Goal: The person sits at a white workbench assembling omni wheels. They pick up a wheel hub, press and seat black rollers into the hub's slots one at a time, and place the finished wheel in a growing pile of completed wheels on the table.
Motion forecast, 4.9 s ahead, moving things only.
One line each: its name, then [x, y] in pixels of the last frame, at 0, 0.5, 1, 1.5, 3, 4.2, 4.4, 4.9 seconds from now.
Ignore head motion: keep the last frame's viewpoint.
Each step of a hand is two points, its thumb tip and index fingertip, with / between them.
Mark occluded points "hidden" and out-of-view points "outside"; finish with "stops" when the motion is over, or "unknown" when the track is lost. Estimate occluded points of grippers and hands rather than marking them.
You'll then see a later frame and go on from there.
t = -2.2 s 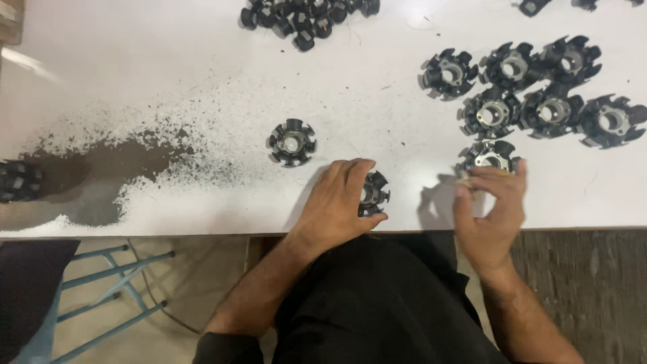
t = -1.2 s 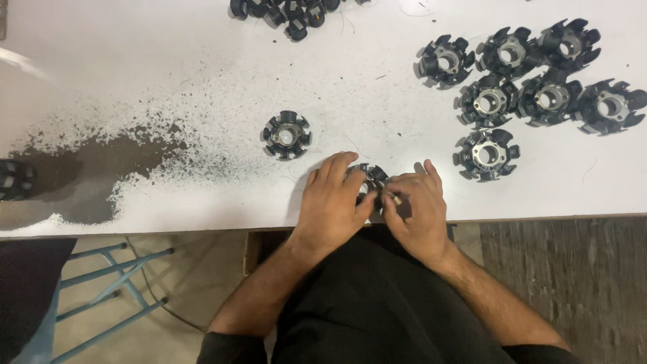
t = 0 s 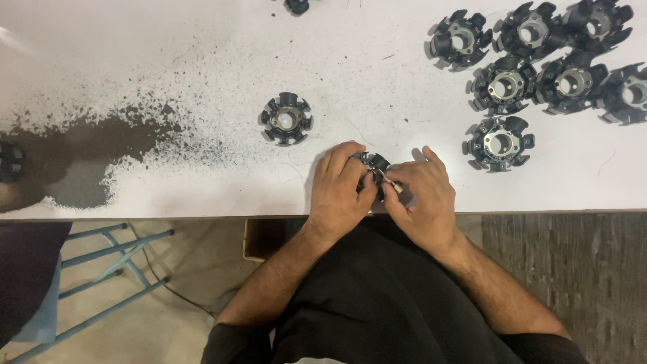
black wheel hub with metal centre: [369, 177] [367, 178] [365, 174] [365, 176] [370, 179] [373, 182] [372, 181] [437, 159]
small pale-handled metal tool: [392, 184] [390, 183] [396, 173] [395, 174] [388, 184] [390, 187] [389, 187] [458, 164]
left hand: [369, 177]/[362, 174] [368, 174]/[360, 170] [367, 170]/[360, 157] [356, 170]/[356, 160] [359, 176]/[355, 168] [358, 182]/[359, 171] [359, 183]/[359, 171] [316, 127]/[259, 95]
right hand: [386, 186]/[390, 175] [386, 186]/[388, 175] [389, 174]/[393, 166] [386, 175]/[391, 167] [383, 186]/[385, 178] [382, 188]/[386, 180] [381, 186]/[384, 179] [445, 163]/[455, 156]

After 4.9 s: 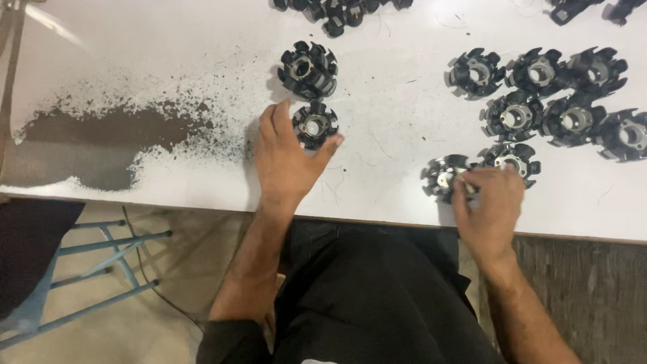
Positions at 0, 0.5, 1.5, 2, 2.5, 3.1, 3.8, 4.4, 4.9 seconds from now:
black wheel hub with metal centre: [448, 178] [504, 155] [510, 157] stops
black wheel hub with metal centre: [314, 125] [377, 174] [378, 175] [375, 175] [377, 176] [374, 175] [370, 174] [375, 181] [375, 182]
black wheel hub with metal centre: [510, 165] [568, 167] stops
small pale-handled metal tool: [467, 185] [522, 168] [403, 185] [397, 185] [395, 185] [393, 185] [399, 179] [394, 186] [393, 188]
left hand: [337, 138]/[289, 103] [387, 193]/[370, 157] [381, 179]/[378, 162] [374, 177]/[373, 167] [379, 178]/[376, 171] [372, 176]/[369, 171] [372, 173]/[370, 158] [367, 170]/[367, 158] [365, 179]/[365, 168]
right hand: [455, 183]/[464, 178] [512, 163]/[525, 161] [398, 186]/[404, 175] [392, 189]/[395, 178] [390, 187]/[395, 178] [390, 188]/[392, 178] [394, 179]/[398, 171] [388, 188]/[392, 178] [386, 192]/[389, 180]

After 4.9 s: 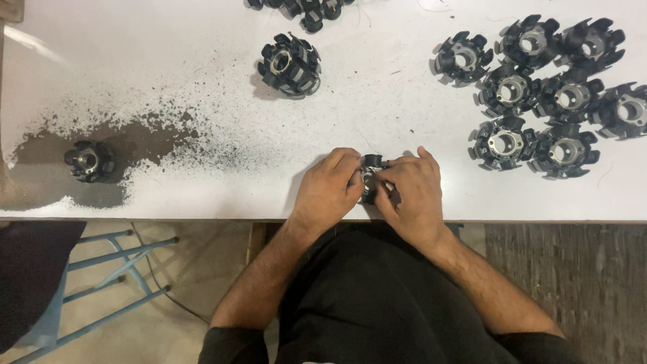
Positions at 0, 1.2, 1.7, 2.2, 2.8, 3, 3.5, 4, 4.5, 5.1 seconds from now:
black wheel hub with metal centre: [366, 179] [455, 107] stops
black wheel hub with metal centre: [284, 62] [284, 62] [288, 60] [292, 78] [379, 180] stops
small pale-handled metal tool: [386, 183] [463, 140] [421, 168] [298, 241] [419, 172] [413, 177] [408, 172] [409, 187] stops
left hand: [357, 176]/[356, 164] [325, 118]/[287, 83] [312, 90]/[289, 3] [302, 127]/[314, 51] [402, 196]/[375, 170] [390, 200]/[371, 176] [342, 194]/[336, 193] [383, 185]/[380, 171] [380, 186]/[381, 175] [382, 182]/[377, 178]
right hand: [380, 187]/[381, 175] [454, 143]/[461, 136] [417, 171]/[424, 160] [297, 244]/[291, 239] [419, 178]/[427, 166] [408, 181]/[413, 171] [401, 173]/[404, 164] [404, 186]/[412, 176] [399, 192]/[402, 181] [399, 190]/[403, 183]

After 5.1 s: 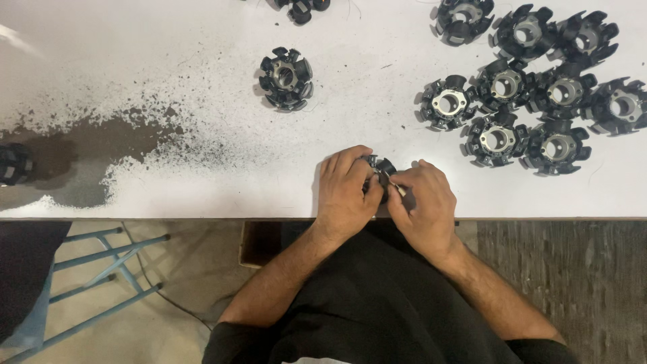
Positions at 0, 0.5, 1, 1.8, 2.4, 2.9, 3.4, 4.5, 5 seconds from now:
black wheel hub with metal centre: [372, 179] [373, 179] [371, 180] [367, 184] [374, 191] [375, 191] [379, 190] [451, 137] [451, 137]
black wheel hub with metal centre: [285, 77] [285, 77] [285, 77] [285, 77] [285, 77] [285, 77] [285, 77] [368, 177] [361, 180]
small pale-handled metal tool: [397, 187] [396, 190] [406, 179] [396, 178] [391, 192] [391, 196] [393, 198] [405, 173] [394, 171]
left hand: [374, 179]/[369, 175] [375, 181]/[372, 173] [372, 181]/[365, 165] [363, 185]/[364, 175] [361, 185]/[361, 174] [366, 185]/[364, 179] [368, 188]/[367, 182] [384, 194]/[364, 173] [330, 195]/[321, 187]
right hand: [391, 188]/[395, 180] [393, 191]/[394, 182] [401, 177]/[406, 170] [390, 180]/[395, 171] [385, 195]/[387, 185] [384, 196]/[388, 189] [386, 197]/[389, 190] [403, 179]/[409, 172] [387, 176]/[392, 168]

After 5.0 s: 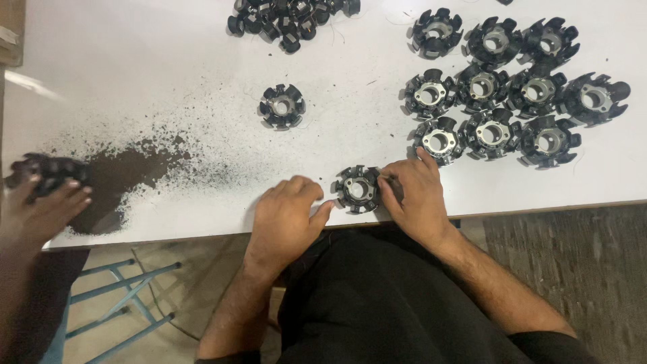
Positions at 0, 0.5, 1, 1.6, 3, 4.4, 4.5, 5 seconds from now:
small pale-handled metal tool: [389, 178] [386, 198] [382, 194] [382, 197] [386, 185] [383, 198] [383, 200] [378, 190]
left hand: [330, 205]/[321, 198] [360, 192]/[356, 182] [366, 195]/[363, 185] [362, 190]/[357, 183] [359, 188]/[353, 178] [350, 195]/[350, 184] [351, 195]/[352, 187] [358, 195]/[357, 187]
right hand: [383, 183]/[386, 175] [380, 201]/[383, 190] [378, 197]/[379, 186] [378, 201]/[378, 189] [383, 190]/[382, 179] [378, 201]/[378, 194] [377, 204]/[376, 196] [381, 196]/[376, 189]

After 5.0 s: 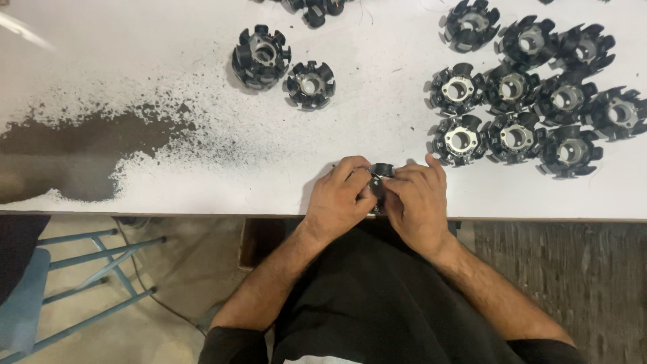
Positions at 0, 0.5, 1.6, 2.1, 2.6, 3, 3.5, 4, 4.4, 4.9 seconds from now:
black wheel hub with metal centre: [378, 188] [433, 151] [443, 148] stops
black wheel hub with metal centre: [310, 84] [314, 67] [381, 194] [380, 193] [382, 192] [385, 192] [385, 194] [374, 191] [377, 193] [380, 194]
small pale-handled metal tool: [388, 183] [453, 148] [414, 204] [403, 206] [408, 206] [407, 204] [420, 199] [404, 192] [401, 191] [398, 198]
left hand: [366, 186]/[367, 178] [337, 98]/[334, 39] [383, 200]/[379, 185] [379, 202]/[379, 191] [380, 192]/[376, 188] [383, 192]/[380, 190] [382, 185]/[383, 171] [369, 181]/[372, 171] [372, 182]/[372, 173] [371, 185]/[370, 176]
right hand: [390, 190]/[387, 182] [444, 146]/[448, 138] [405, 204]/[412, 197] [397, 206]/[403, 196] [400, 206]/[406, 197] [402, 204]/[404, 196] [411, 195]/[416, 189] [396, 190]/[400, 182] [394, 191]/[399, 183] [390, 199]/[394, 190]

